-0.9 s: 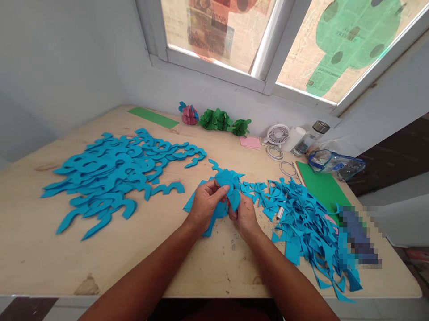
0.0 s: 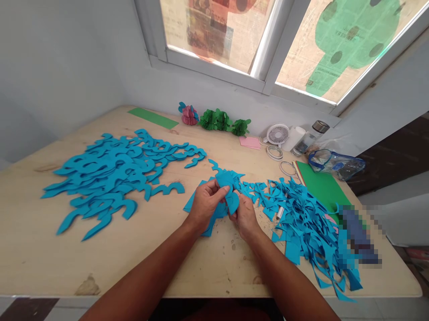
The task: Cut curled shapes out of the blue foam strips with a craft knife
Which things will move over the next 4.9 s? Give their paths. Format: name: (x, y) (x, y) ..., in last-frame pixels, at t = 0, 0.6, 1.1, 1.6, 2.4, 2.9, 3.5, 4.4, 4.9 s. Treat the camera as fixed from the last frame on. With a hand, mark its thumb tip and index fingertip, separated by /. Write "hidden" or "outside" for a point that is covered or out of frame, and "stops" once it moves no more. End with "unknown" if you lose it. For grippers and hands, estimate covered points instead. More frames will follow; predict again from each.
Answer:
blue foam piece: (228, 192) (225, 195) (224, 197) (222, 199) (220, 200) (220, 201) (220, 202) (221, 205) (221, 207)
small dark craft cutter: (236, 209) (233, 196) (233, 196) (232, 199) stops

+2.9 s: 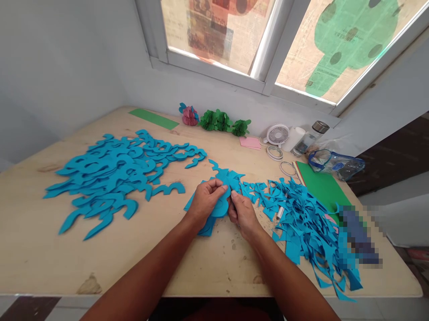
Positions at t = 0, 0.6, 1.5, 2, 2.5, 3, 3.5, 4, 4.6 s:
blue foam piece: (221, 201) (220, 202) (221, 204) (221, 206) (220, 209) (217, 209) (219, 193) (228, 192) (219, 196)
small dark craft cutter: (232, 200) (231, 200) (232, 202) (233, 202) (233, 202) (232, 202) (232, 197) (248, 189) (232, 197)
left hand: (230, 187)/(225, 195) (230, 187)/(225, 196) (230, 188)/(227, 194) (232, 190)/(228, 196) (231, 192)/(228, 198) (231, 193)/(228, 198) (221, 178)/(218, 181) (233, 189)/(227, 194) (227, 185)/(224, 186)
right hand: (232, 190)/(230, 208) (232, 191)/(229, 207) (232, 191)/(233, 210) (232, 191)/(234, 209) (232, 191)/(234, 212) (233, 190)/(235, 213) (221, 201)/(226, 204) (239, 189)/(240, 192) (233, 193)/(225, 203)

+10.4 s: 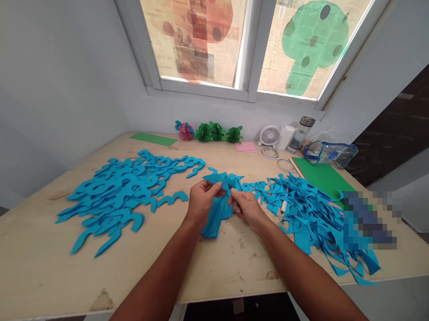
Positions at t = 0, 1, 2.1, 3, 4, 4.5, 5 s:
small dark craft cutter: (232, 194) (232, 195) (233, 198) (233, 199) (232, 201) stops
left hand: (223, 184)/(220, 188) (225, 185)/(221, 189) (224, 186)/(218, 191) (224, 188)/(216, 193) stops
right hand: (230, 189)/(229, 204) (230, 188)/(229, 205) (231, 190)/(230, 207) (230, 193)/(230, 210) (228, 195)/(229, 213) stops

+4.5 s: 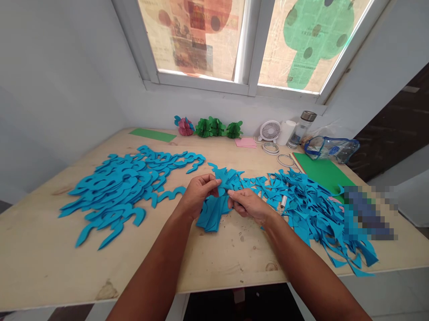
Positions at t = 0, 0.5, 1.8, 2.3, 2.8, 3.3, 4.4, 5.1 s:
blue foam piece: (219, 188) (220, 188) (227, 178) (228, 178) (229, 177) (228, 177) (228, 177) (228, 184)
small dark craft cutter: (231, 196) (231, 198) (231, 189) (233, 188) (233, 187) (233, 187) (239, 183) (245, 181)
left hand: (223, 182)/(216, 189) (224, 183)/(216, 191) (227, 181)/(222, 182) (230, 182)/(225, 184) (231, 182)/(226, 185) (231, 182)/(226, 184) (229, 182)/(223, 183) (231, 183)/(228, 184)
right hand: (227, 191)/(229, 208) (227, 192)/(229, 210) (231, 182)/(228, 196) (233, 181)/(230, 196) (233, 182)/(231, 195) (234, 181)/(232, 196) (237, 180)/(234, 188) (235, 184)/(240, 189)

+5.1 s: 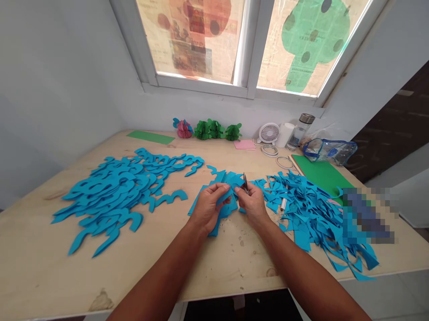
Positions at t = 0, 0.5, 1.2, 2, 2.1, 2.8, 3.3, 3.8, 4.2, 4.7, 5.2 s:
small dark craft cutter: (245, 185) (255, 182) (244, 187) (233, 191) stops
left hand: (231, 186)/(228, 188) (227, 183)/(223, 183) (234, 186)/(232, 186) (225, 184)/(221, 183) (226, 184)/(221, 183) (227, 185)/(223, 183) stops
right hand: (234, 187)/(239, 193) (248, 178)/(250, 186) (233, 188)/(235, 189) (233, 185)/(229, 199) (232, 185)/(228, 200) (232, 185)/(228, 200) (232, 185)/(228, 200) (231, 185)/(228, 201) stops

